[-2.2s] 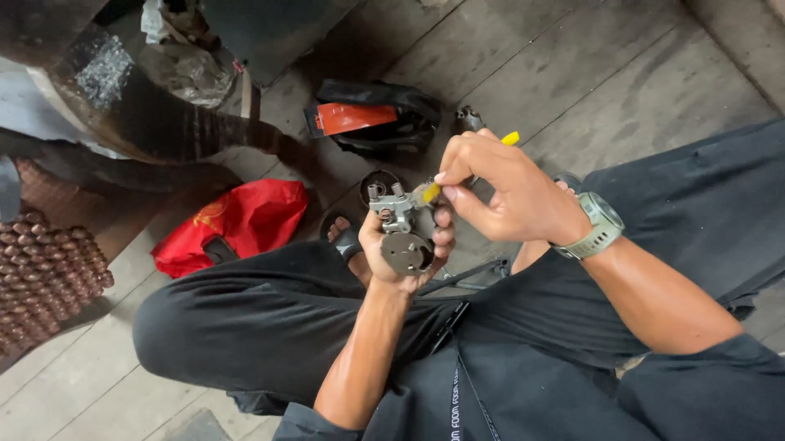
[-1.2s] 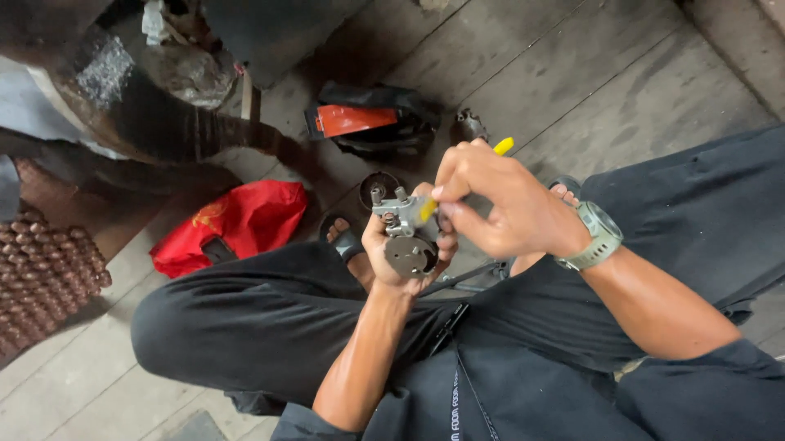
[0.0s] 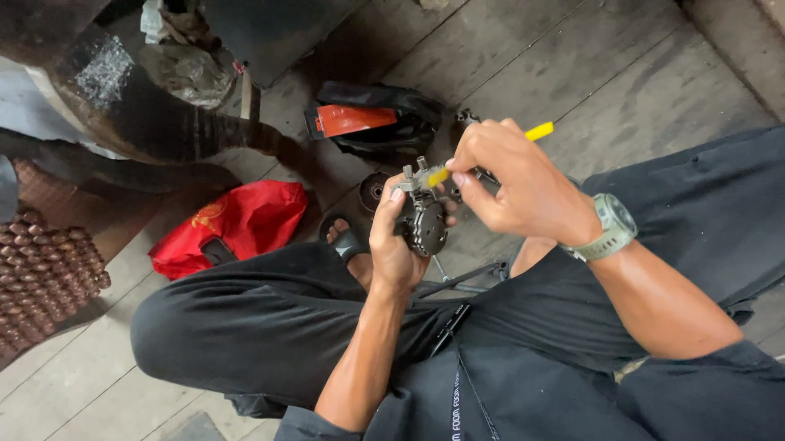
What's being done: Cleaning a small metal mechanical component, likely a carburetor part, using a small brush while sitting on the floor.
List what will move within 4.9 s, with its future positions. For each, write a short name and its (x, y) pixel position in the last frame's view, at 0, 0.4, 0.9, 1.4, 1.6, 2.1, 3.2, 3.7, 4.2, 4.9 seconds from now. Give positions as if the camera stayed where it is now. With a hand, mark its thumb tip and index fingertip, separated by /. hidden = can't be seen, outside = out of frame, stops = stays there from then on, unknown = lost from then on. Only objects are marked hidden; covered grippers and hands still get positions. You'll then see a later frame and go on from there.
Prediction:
yellow toothbrush: (489, 154) (487, 159) (498, 152) (511, 139) (494, 151) stops
left hand: (397, 194)/(417, 174) (404, 191)/(413, 175) (405, 190)/(403, 180) (408, 189)/(400, 179) (408, 187)/(402, 178) (406, 188)/(398, 179) stops
right hand: (455, 172)/(464, 177) (452, 178)/(460, 188) (455, 168)/(465, 182) (465, 154)/(475, 165) (451, 172)/(461, 181) stops

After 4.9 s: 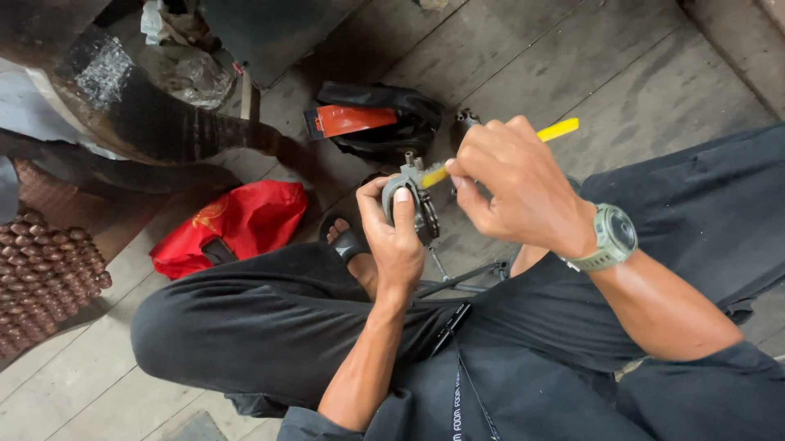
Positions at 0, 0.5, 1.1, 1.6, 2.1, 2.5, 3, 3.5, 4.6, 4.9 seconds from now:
yellow toothbrush: (499, 153) (502, 151) (510, 140) (489, 165) (475, 180) (484, 170) (470, 192) (477, 179) (463, 197) (469, 191)
left hand: (407, 192)/(396, 182) (406, 192)/(397, 180) (392, 192)/(394, 182) (378, 185)/(405, 173) (383, 183)/(419, 172) (385, 179)/(416, 173) (381, 181)/(412, 178) (352, 169)/(416, 177) (363, 169)/(411, 175) (362, 169)/(409, 175)
right hand: (454, 171)/(464, 181) (456, 167)/(466, 179) (462, 156)/(474, 168) (453, 189)/(454, 191) (438, 206)/(439, 211) (443, 195)/(448, 197) (433, 217)/(435, 219) (440, 203)/(438, 205) (428, 222)/(425, 221) (434, 217)/(426, 216)

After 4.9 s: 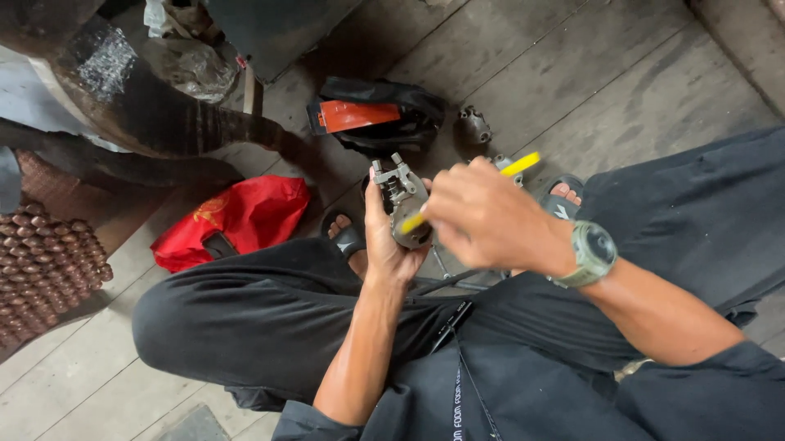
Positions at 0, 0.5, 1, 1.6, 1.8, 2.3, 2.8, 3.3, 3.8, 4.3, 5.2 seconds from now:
yellow toothbrush: (470, 192) (477, 179) (493, 165) (497, 159) (493, 168) (486, 175) stops
left hand: (362, 170)/(410, 176) (354, 168)/(408, 172) (364, 169)/(406, 165) (374, 176)/(412, 152) (362, 177)/(401, 146) (364, 177)/(398, 147) (359, 173)/(395, 152) (359, 174)/(390, 154) (351, 175)/(388, 156) stops
right hand: (434, 218)/(426, 217) (439, 202)/(436, 202) (456, 178)/(460, 180) (466, 171)/(463, 168) (460, 180)/(459, 182) (446, 198)/(451, 203) stops

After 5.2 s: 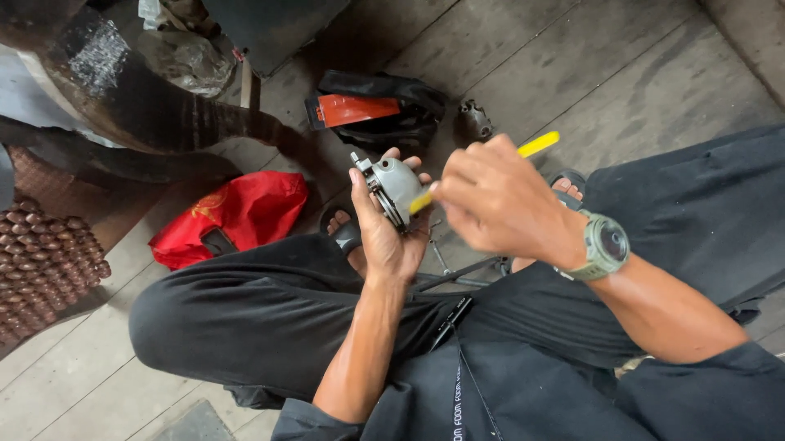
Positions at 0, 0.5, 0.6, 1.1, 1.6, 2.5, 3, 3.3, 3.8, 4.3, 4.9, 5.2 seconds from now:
yellow toothbrush: (483, 173) (481, 177) (471, 187) (482, 172) (482, 174) (484, 173) (488, 172) (488, 170) (481, 177) (476, 183) (482, 178) (487, 170)
right hand: (444, 196)/(447, 201) (441, 200)/(446, 207) (435, 210)/(440, 219) (444, 195)/(447, 200) (445, 200)/(446, 204) (445, 197)/(448, 201) (448, 195)/(453, 199) (449, 191)/(453, 197) (442, 203)/(446, 206) (439, 207)/(443, 211) (442, 201)/(450, 206) (447, 192)/(453, 196)

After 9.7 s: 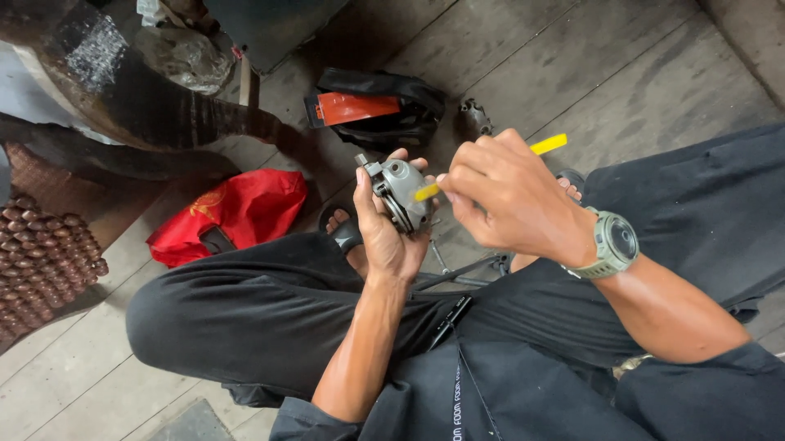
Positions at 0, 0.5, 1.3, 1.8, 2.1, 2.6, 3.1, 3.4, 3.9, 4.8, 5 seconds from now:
yellow toothbrush: (491, 168) (482, 178) (480, 180) (486, 172) (482, 178) (490, 168) (490, 167) (492, 165) (490, 168) (482, 177) (492, 166)
right hand: (450, 189)/(453, 193) (441, 200)/(449, 205) (441, 201)/(446, 208) (444, 192)/(451, 197) (441, 198)/(448, 205) (447, 186)/(454, 191) (449, 187)/(452, 192) (451, 184)/(454, 189) (449, 187)/(452, 192) (442, 197)/(447, 202) (449, 183)/(454, 190)

